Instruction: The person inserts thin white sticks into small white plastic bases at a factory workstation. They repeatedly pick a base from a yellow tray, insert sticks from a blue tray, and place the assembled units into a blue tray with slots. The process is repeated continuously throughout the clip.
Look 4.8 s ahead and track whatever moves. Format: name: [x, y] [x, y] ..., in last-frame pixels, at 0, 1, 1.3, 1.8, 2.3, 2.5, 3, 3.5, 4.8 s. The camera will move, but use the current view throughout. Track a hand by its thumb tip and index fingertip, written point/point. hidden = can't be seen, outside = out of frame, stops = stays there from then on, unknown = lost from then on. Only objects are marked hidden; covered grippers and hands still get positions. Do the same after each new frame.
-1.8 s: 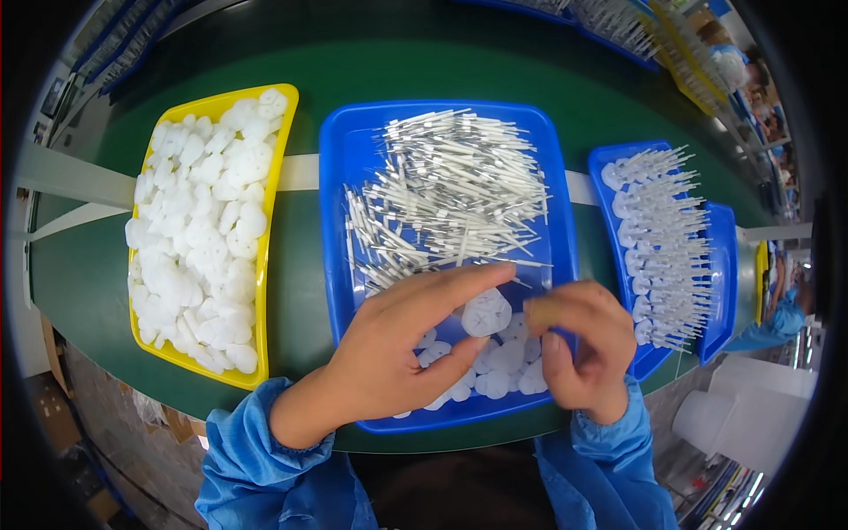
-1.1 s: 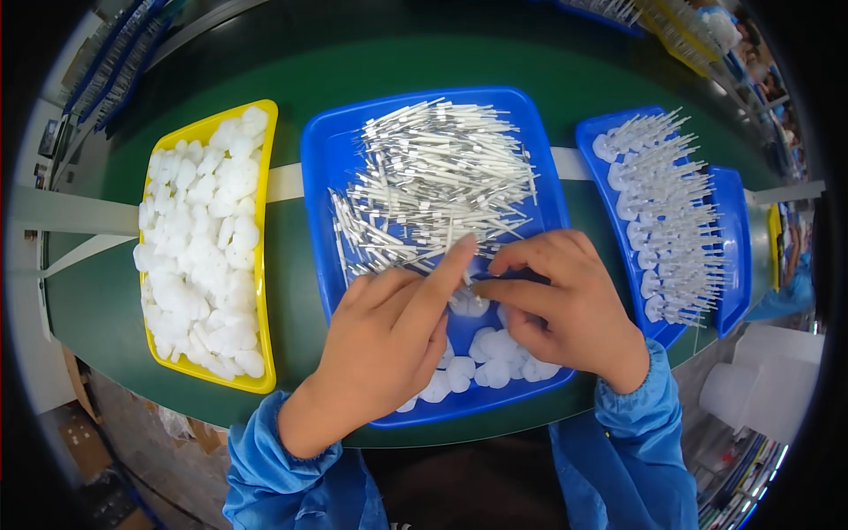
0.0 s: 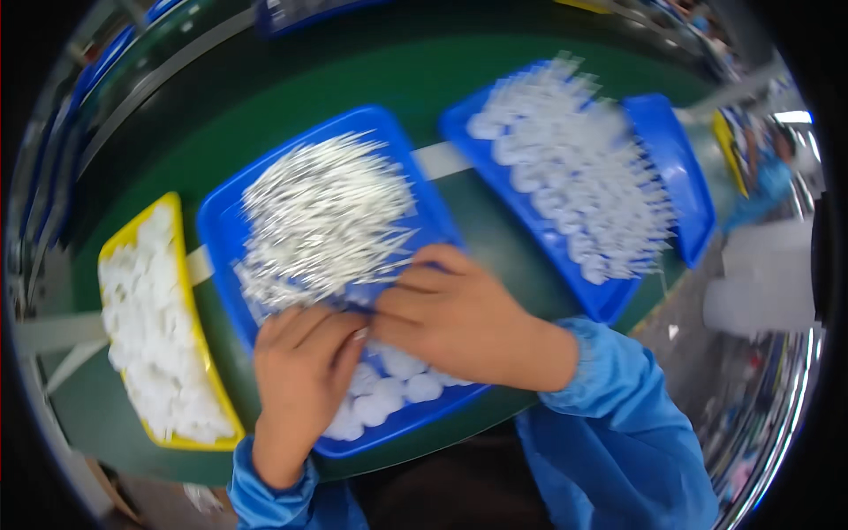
blue tray of assembled units: [563, 179] [563, 179] [563, 179] [563, 179] [567, 192] [556, 185] [564, 181] outside outside
white plastic base: [367, 331] [602, 290] [608, 287] [610, 288] hidden hidden hidden hidden hidden
left hand: [359, 336]/[357, 324] [560, 325]/[581, 279] [558, 318]/[581, 273] [560, 313]/[530, 266] [567, 286]/[543, 269] [553, 272]/[522, 247] [544, 291]/[501, 225] [505, 28]/outside [334, 37]/outside
right hand: [408, 338]/[390, 331] [606, 299]/[611, 303] [609, 305]/[617, 304] [604, 335]/[617, 328] [639, 244]/[639, 217] [631, 232]/[626, 213] [622, 243]/[615, 229] [640, 71]/[622, 56] [655, 156]/[660, 156]

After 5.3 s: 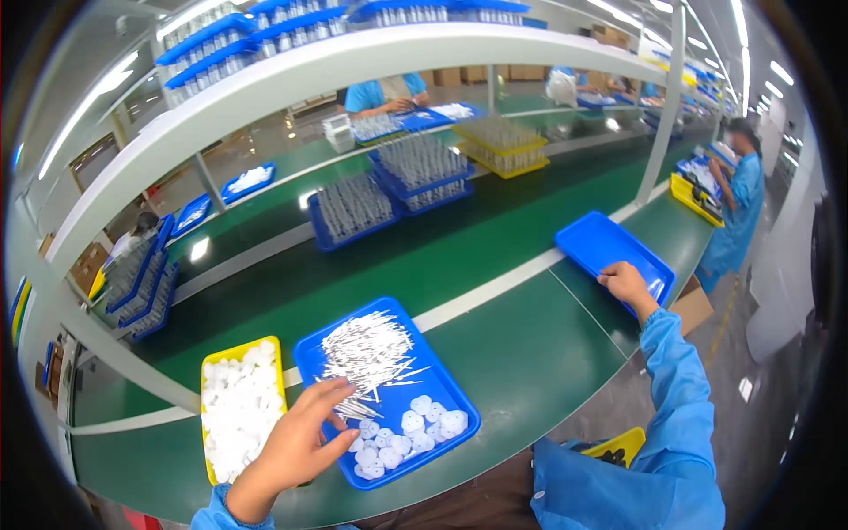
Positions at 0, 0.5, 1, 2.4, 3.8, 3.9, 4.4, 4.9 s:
plain blue tray: [615, 258] [590, 228] [493, 336] [479, 319] stops
thin white stick: hidden hidden hidden [455, 349] [383, 392] [384, 394] [397, 393] hidden
left hand: [355, 437]/[353, 392] [340, 469]/[341, 442] [351, 471]/[352, 453] [408, 418]/[414, 397] [369, 404]/[365, 377] [370, 407]/[365, 379] [375, 413]/[369, 381] [384, 415]/[368, 381]
right hand: [601, 275]/[602, 273] [572, 251]/[570, 234] [469, 356]/[473, 329] [462, 356]/[458, 344] [385, 400]/[383, 388] [382, 404]/[386, 395] [382, 397]/[383, 390] [398, 396]/[381, 379]

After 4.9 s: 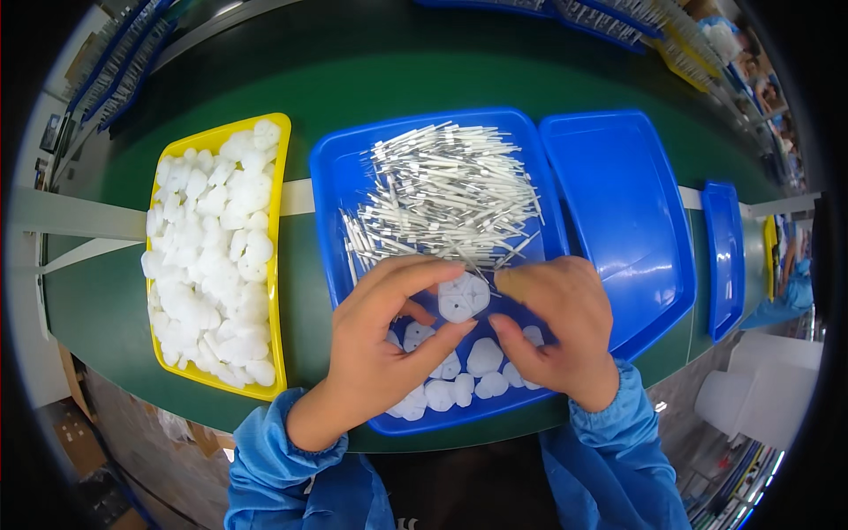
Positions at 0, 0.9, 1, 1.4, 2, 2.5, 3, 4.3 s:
white plastic base: [462, 297] [472, 315] [462, 304] [447, 302] [436, 282] [460, 293] [462, 304] [445, 292]
thin white stick: hidden hidden hidden [467, 341] [466, 332] [468, 333] [479, 336] [453, 329]
thin white stick: hidden [519, 282] [512, 273] [502, 283] [483, 302] [483, 307] hidden hidden
left hand: [454, 328]/[457, 267] [463, 338]/[472, 299] [459, 337]/[460, 306] [440, 317]/[449, 282] [436, 301]/[443, 253] [444, 310]/[470, 271] [446, 321]/[463, 281] [435, 306]/[453, 276]
right hand: [497, 311]/[493, 283] [537, 305]/[533, 276] [533, 296]/[530, 270] [486, 324]/[482, 306] [489, 318]/[486, 294] [472, 321]/[489, 308] [472, 313]/[486, 304] [524, 335]/[509, 312]

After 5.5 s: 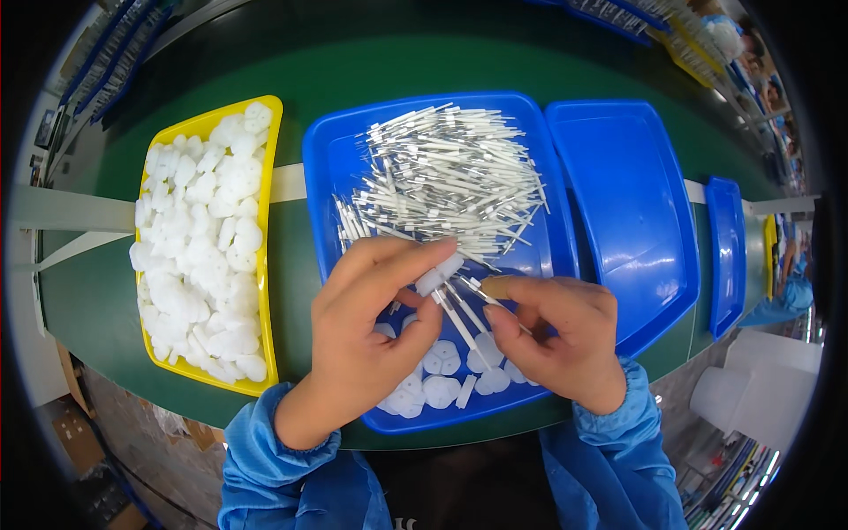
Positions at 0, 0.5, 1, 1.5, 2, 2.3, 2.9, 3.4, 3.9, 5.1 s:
white plastic base: [439, 273] [461, 285] [464, 290] [460, 292] [462, 293] [475, 304] [474, 316] [469, 303] [463, 322] [648, 139]
thin white stick: [454, 321] [471, 333] [478, 337] hidden hidden hidden hidden hidden hidden hidden
left hand: [427, 297]/[451, 243] [434, 307]/[469, 263] [436, 317]/[467, 272] [466, 325]/[463, 259] [465, 323]/[474, 255] [466, 333]/[484, 269] [449, 313]/[470, 262] [436, 315]/[460, 278] [441, 314]/[444, 303] [412, 309]/[422, 287]
right hand: [489, 314]/[491, 285] [472, 314]/[484, 299] [474, 304]/[488, 289] [503, 311]/[498, 278] [511, 335]/[481, 311] [521, 302]/[503, 267] [488, 342]/[487, 307] [501, 313]/[495, 288] [483, 320]/[481, 309] [638, 167]/[643, 155]

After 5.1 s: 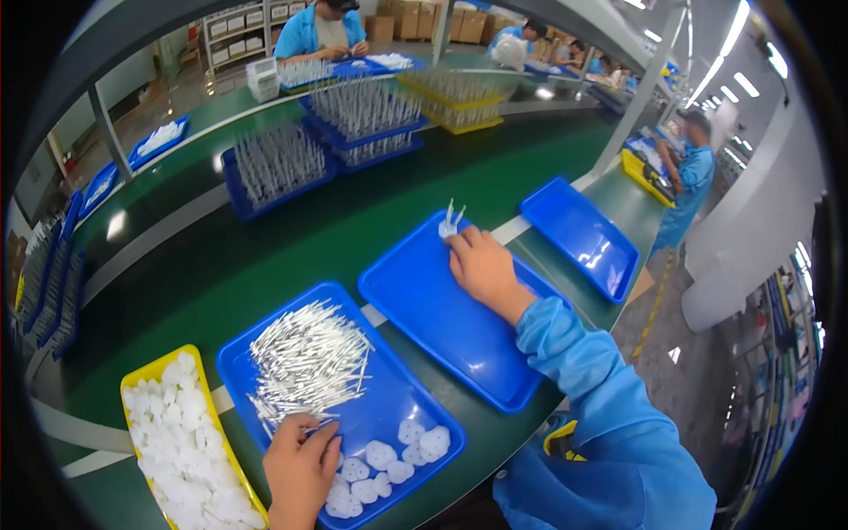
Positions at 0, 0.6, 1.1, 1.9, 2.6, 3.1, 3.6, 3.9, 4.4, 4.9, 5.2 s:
white plastic base: hidden hidden [326, 463] [320, 411] [327, 412] [337, 421] [336, 424] [339, 424] [352, 430] [326, 430] [327, 416]
thin white stick: hidden hidden [345, 406] [363, 410] [348, 411] [346, 414] hidden hidden hidden [335, 458] [352, 436]
left hand: [340, 445]/[336, 428] [336, 459]/[327, 439] [331, 466]/[329, 453] [326, 425]/[312, 397] [330, 426]/[321, 399] [341, 438]/[331, 409] [356, 436]/[326, 404] [356, 438]/[327, 404] [364, 444]/[346, 410] [325, 428]/[321, 407] [330, 428]/[322, 396]
right hand: [457, 254]/[456, 242] [349, 403]/[343, 397] [361, 399]/[354, 392] [360, 415]/[349, 405] [353, 424]/[355, 414] [351, 420]/[351, 412] [372, 425]/[342, 411] [386, 426]/[349, 421] [396, 402]/[366, 394] [392, 397]/[373, 389] [369, 404]/[368, 386]

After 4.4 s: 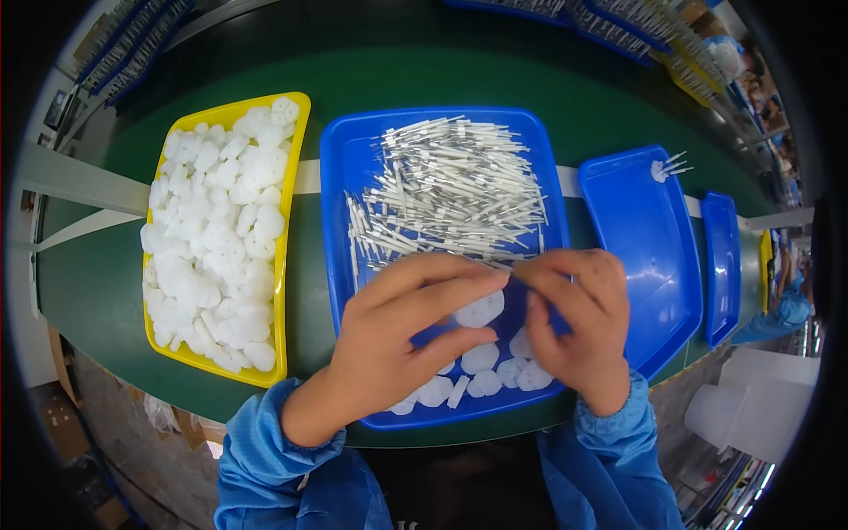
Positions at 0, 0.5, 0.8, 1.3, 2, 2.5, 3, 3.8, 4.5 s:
white plastic base: [478, 306] [439, 288] [447, 268] [441, 264] [443, 259] [455, 275] [463, 280] [466, 288] [471, 299]
thin white stick: hidden [429, 331] [465, 311] [454, 317] [476, 310] [475, 321] [481, 327] hidden hidden
thin white stick: hidden [490, 268] [537, 276] [501, 295] [495, 288] [487, 289] [483, 288] [513, 305] hidden
left hand: [476, 330]/[493, 276] [439, 284]/[453, 253] [440, 285]/[458, 240] [435, 281]/[450, 230] [441, 283]/[449, 233] [444, 292]/[468, 251] [445, 298]/[469, 254] [457, 311]/[466, 257] [475, 331]/[479, 262]
right hand: [537, 296]/[522, 269] [525, 284]/[515, 264] [526, 286]/[546, 263] [490, 306]/[493, 284] [491, 300]/[492, 277] [482, 303]/[495, 291] [476, 311]/[486, 304] [477, 304]/[488, 292] [510, 325]/[482, 302]

